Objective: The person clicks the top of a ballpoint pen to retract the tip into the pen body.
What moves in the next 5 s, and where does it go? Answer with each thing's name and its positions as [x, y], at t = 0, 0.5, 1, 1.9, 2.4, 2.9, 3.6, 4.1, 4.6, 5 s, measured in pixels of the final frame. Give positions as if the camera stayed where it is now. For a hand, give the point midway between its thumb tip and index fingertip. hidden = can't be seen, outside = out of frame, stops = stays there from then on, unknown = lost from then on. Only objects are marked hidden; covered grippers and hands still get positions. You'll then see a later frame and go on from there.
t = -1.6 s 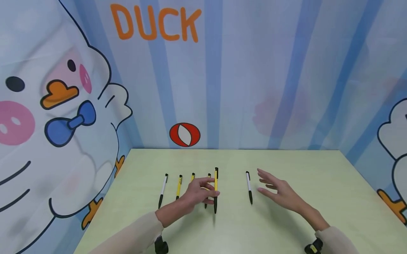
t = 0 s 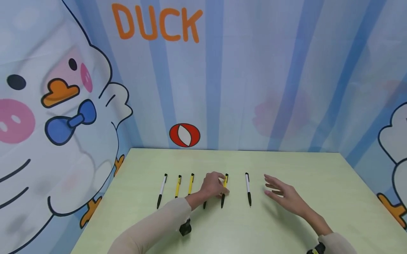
white ballpoint pen with black grip: [248, 189] [248, 189] [250, 189] [237, 187] [224, 190] [219, 194] [218, 191] [220, 193] [223, 192] [225, 188]
left hand: [226, 180] [240, 176] [246, 185] [235, 179] [225, 182] [220, 185] [220, 179] [222, 181] [224, 178] [225, 176]
right hand: [260, 178] [261, 177] [266, 180] [260, 179] [251, 177] [240, 177] [226, 174] [221, 179] [221, 179] [226, 175]

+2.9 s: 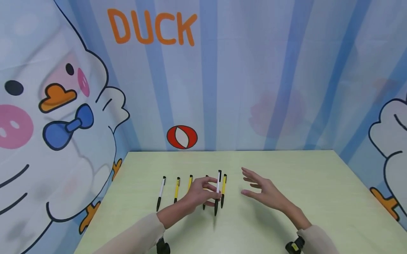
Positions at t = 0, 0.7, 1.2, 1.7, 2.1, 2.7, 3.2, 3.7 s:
white ballpoint pen with black grip: [218, 193] [217, 190] [219, 192] [222, 191] [223, 186] [221, 185] [230, 183] [238, 185]
left hand: [219, 184] [218, 178] [220, 181] [222, 178] [223, 175] [221, 175] [229, 174] [236, 175]
right hand: [238, 176] [224, 174] [220, 178] [220, 178] [225, 174] [247, 172] [256, 173] [265, 174]

